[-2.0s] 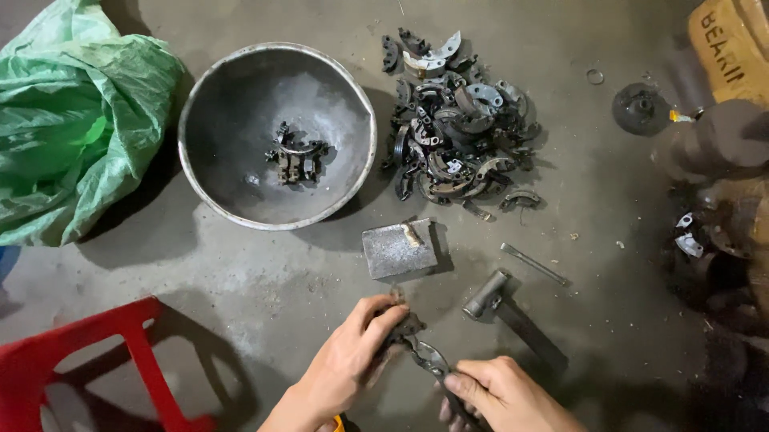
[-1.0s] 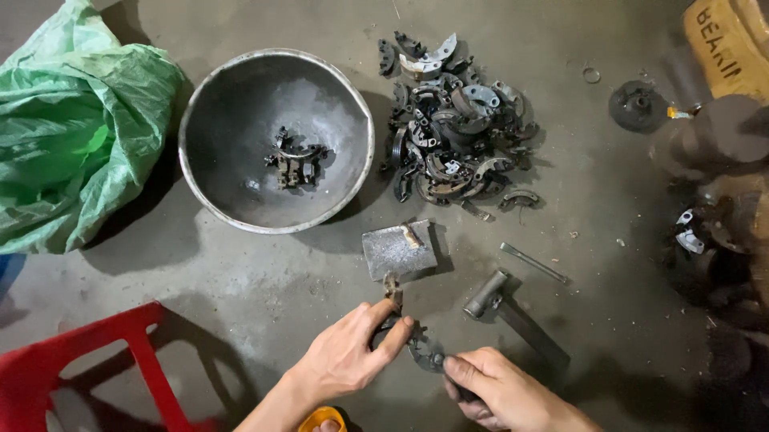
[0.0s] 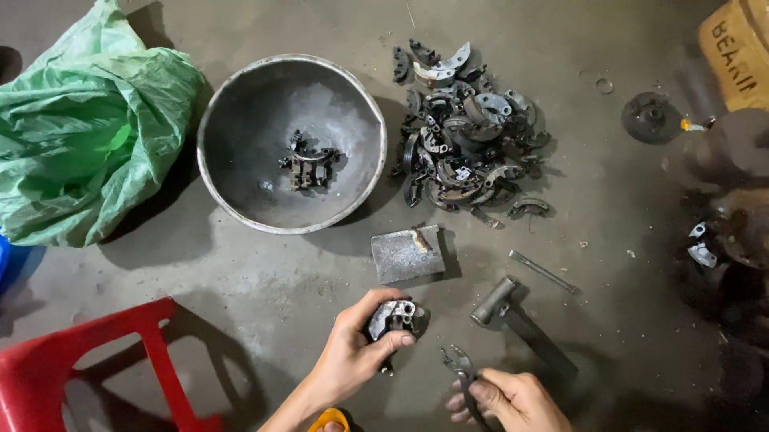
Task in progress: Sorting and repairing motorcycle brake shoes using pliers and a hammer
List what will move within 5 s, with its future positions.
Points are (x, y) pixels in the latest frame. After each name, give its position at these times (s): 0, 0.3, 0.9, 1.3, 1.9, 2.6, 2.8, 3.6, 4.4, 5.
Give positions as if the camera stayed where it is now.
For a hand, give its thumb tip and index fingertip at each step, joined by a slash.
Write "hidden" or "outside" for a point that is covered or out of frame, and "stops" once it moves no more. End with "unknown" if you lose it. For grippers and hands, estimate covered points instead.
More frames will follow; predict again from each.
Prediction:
linked metal brake shoe assembly: (395, 322) (397, 340) (399, 334) (402, 329) (420, 331) (397, 348) (396, 345) (399, 332) (392, 331) (405, 336)
metal pliers: (466, 378) (479, 358) (461, 351) (456, 349) (447, 366) (495, 344) (485, 340) (441, 370) (442, 368) (444, 359)
left hand: (413, 341)/(407, 304) (409, 358)/(416, 335) (408, 358)/(406, 338) (406, 352)/(404, 339) (422, 346)/(424, 313) (404, 362)/(405, 328) (407, 359)/(407, 324) (405, 348)/(400, 310) (408, 344)/(394, 309) (424, 351)/(415, 314)
right hand: (478, 389)/(460, 394) (490, 381)/(478, 366) (483, 368)/(478, 338) (468, 360)/(488, 362) (460, 367)/(463, 400) (489, 362)/(491, 350) (485, 357)/(484, 352) (448, 372)/(436, 397) (451, 371)/(436, 388) (458, 366)/(462, 401)

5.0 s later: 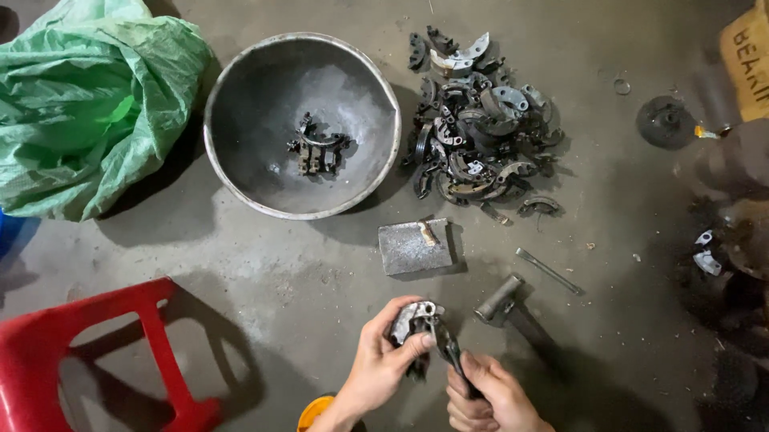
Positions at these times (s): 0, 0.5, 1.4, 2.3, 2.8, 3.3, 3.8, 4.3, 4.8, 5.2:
linked metal brake shoe assembly: (415, 326) (399, 318) (413, 325) (429, 319) (435, 319) (441, 307) (425, 321) (436, 321) (444, 323) (454, 336)
metal pliers: (451, 350) (463, 366) hidden hidden hidden hidden (470, 338) stops
left hand: (434, 342)/(426, 305) (416, 327)/(409, 296) (423, 337)/(412, 302) (438, 332)/(429, 297) (437, 334)/(432, 293) (441, 326)/(434, 284) (424, 327)/(428, 297) (422, 333)/(433, 299) (423, 325)/(434, 305) (433, 337)/(439, 320)
right hand: (466, 358)/(468, 393) (468, 368)/(452, 384) (447, 341)/(445, 329) (459, 345)/(456, 328) (456, 332)/(454, 324) (446, 328)/(448, 314) (441, 348)/(441, 295) (469, 347)/(467, 319) (471, 352)/(476, 324) (465, 362)/(472, 332)

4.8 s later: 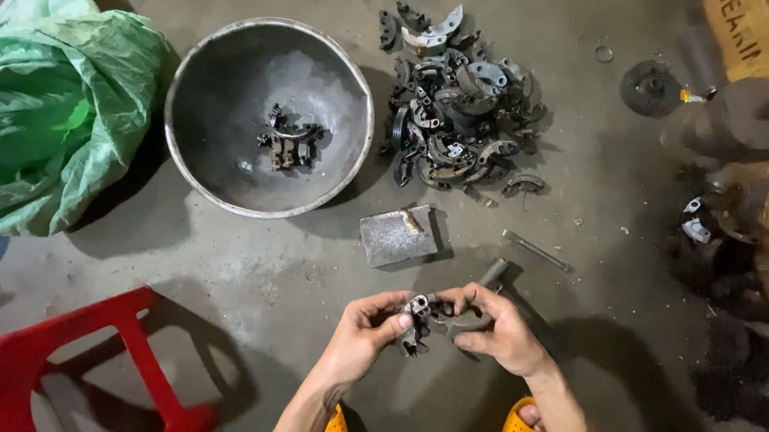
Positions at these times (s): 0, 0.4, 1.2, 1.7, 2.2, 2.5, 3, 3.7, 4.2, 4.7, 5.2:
linked metal brake shoe assembly: (429, 318) (441, 330) (447, 344) (418, 331) (426, 334) (428, 331) (412, 325) (399, 324) (386, 317) stops
metal pliers: (455, 333) (455, 333) (455, 333) (455, 333) (455, 333) (455, 333) (455, 333) (455, 333) (449, 339) (520, 345) (602, 355)
left hand: (408, 322)/(419, 300) (419, 333)/(424, 315) (424, 349)/(434, 331) (402, 310)/(413, 298) (403, 314)/(422, 307) (410, 322)/(412, 315) (426, 336)/(420, 299) (423, 337)/(408, 303) (404, 329)/(399, 303) stops
right hand: (457, 346)/(462, 317) (454, 355)/(460, 324) (471, 334)/(456, 317) (447, 340)/(439, 312) (448, 341)/(446, 314) (454, 327)/(446, 310) (435, 341)/(434, 321) (466, 322)/(464, 302) (452, 347)/(456, 335) (538, 353)/(526, 336) (620, 333)/(604, 313)

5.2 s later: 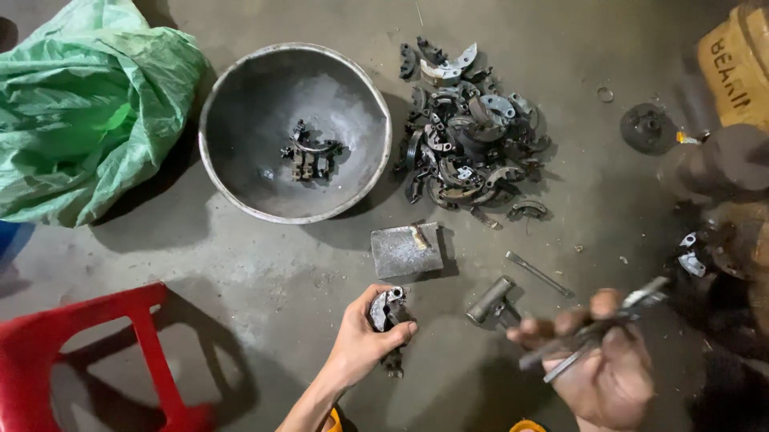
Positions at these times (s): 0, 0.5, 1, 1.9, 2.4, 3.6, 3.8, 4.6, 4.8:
linked metal brake shoe assembly: (389, 318) (384, 318) (398, 322) (400, 319) (401, 319) (409, 325) (405, 319) (407, 328) (407, 329)
metal pliers: (597, 329) (490, 310) (505, 300) (446, 339) (442, 338) (455, 320) (465, 311) (449, 345) (447, 344)
left hand: (411, 330)/(405, 304) (405, 328)/(399, 302) (416, 335)/(413, 307) (415, 336)/(407, 302) (415, 335)/(404, 297) (420, 335)/(416, 326) (417, 332)/(417, 311) (412, 348)/(414, 328) (417, 350)/(419, 327)
right hand: (613, 333)/(599, 314) (499, 321)/(486, 310) (505, 305)/(494, 298) (455, 346)/(439, 365) (445, 345)/(437, 365) (478, 325)/(478, 325) (466, 330)/(474, 339) (448, 356)/(445, 377) (448, 349)/(445, 380)

